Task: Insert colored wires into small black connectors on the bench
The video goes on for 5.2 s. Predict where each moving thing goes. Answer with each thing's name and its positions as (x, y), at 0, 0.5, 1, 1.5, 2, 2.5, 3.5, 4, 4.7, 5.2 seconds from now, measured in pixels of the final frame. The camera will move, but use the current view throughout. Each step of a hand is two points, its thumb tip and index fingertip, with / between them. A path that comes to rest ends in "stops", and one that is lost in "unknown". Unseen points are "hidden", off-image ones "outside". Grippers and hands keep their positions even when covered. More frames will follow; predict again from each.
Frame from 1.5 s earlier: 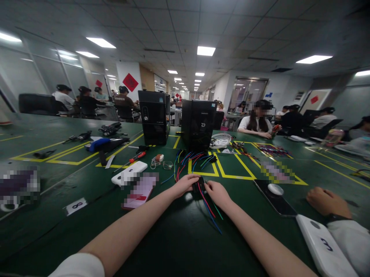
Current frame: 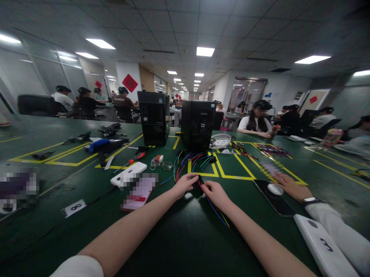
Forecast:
black connector with colored wires: (198, 183) (196, 182) (198, 183) (197, 184) (194, 183) (196, 183) (197, 193) (207, 186) (234, 168) (233, 168)
left hand: (199, 177)/(199, 175) (197, 174)/(198, 174) (196, 180)/(200, 175) (200, 191)/(200, 179) (197, 188)/(197, 181) (200, 188)/(195, 182) (201, 201)/(197, 186) (200, 200)/(202, 183) (199, 202)/(205, 189) (199, 202)/(204, 195)
right hand: (203, 185)/(205, 192) (208, 178)/(208, 185) (201, 186)/(204, 189) (201, 187)/(202, 192) (197, 180)/(197, 182) (201, 170)/(201, 173) (213, 186)/(212, 184) (206, 189)/(211, 188) (240, 162)/(243, 168) (237, 164)/(236, 162)

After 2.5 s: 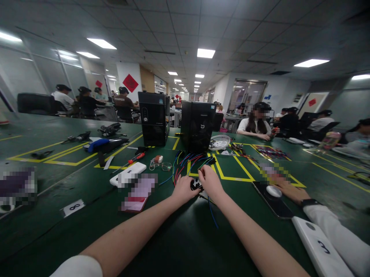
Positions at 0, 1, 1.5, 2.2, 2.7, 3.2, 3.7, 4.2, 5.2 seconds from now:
black connector with colored wires: (195, 185) (196, 195) (206, 187) (233, 169) (232, 169) (232, 170) (231, 169) (232, 169) (238, 174)
left hand: (200, 189)/(195, 183) (200, 203)/(197, 187) (199, 202)/(201, 185) (198, 203)/(205, 190) (198, 203)/(203, 196) stops
right hand: (201, 171)/(201, 174) (212, 187)/(212, 185) (205, 190)/(210, 189) (239, 163)/(242, 169) (236, 166)/(235, 163) (234, 167)/(232, 164) (234, 166)/(233, 163) (232, 168)/(231, 168) (241, 164)/(243, 162)

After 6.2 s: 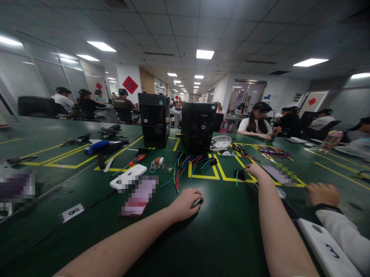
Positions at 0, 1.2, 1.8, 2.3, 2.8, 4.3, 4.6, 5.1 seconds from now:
black connector with colored wires: (240, 175) (240, 175) (244, 175) (241, 175) (200, 194) stops
right hand: (246, 170)/(244, 171) (248, 168)/(246, 164) (245, 172)/(244, 173) (237, 175)/(238, 174) (205, 197)/(202, 193) (203, 192)/(206, 198) (208, 186)/(209, 192) (203, 197)/(205, 198)

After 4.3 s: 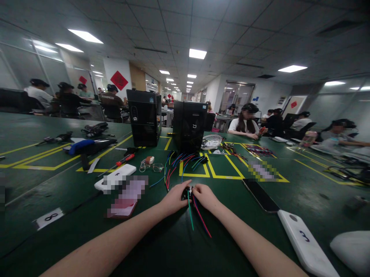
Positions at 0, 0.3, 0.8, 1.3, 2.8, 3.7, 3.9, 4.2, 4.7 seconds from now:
right hand: (193, 189)/(196, 196) (198, 184)/(199, 189) (192, 194)/(194, 196) (197, 185)/(199, 190) (201, 186)/(203, 187) (204, 199)/(204, 196) (207, 197)/(209, 194) (209, 196)/(207, 191) (206, 185)/(205, 184)

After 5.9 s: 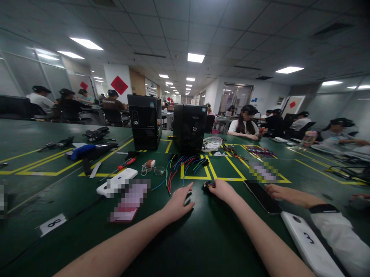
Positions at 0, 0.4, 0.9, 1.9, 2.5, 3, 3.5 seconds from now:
black connector with colored wires: (208, 187) (230, 175) stops
left hand: (193, 204)/(194, 183) (193, 204)/(194, 183) (192, 204)/(195, 187) (192, 204)/(197, 193) (192, 204)/(197, 194) stops
right hand: (210, 187)/(213, 188) (230, 170)/(235, 173) (232, 166)/(233, 168) (233, 167)/(234, 167) (231, 170)/(229, 170) (231, 171)/(230, 171) (232, 171)/(233, 173)

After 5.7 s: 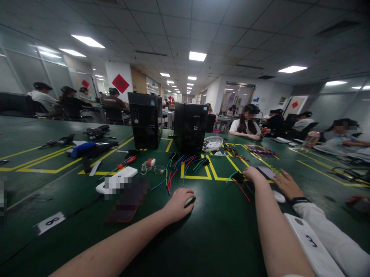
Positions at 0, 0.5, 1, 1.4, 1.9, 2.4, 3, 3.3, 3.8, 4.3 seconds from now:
black connector with colored wires: (238, 177) (238, 177) (239, 177) (240, 178) (241, 178) (240, 178) (237, 177) (227, 179) (207, 184) (189, 196)
left hand: (194, 205)/(197, 198) (193, 205)/(197, 199) (193, 205)/(197, 199) (193, 205)/(197, 199) (193, 205)/(197, 199) (193, 205)/(197, 199) (193, 205)/(198, 199) (194, 205)/(198, 199) (191, 202)/(194, 187) (189, 203)/(193, 184)

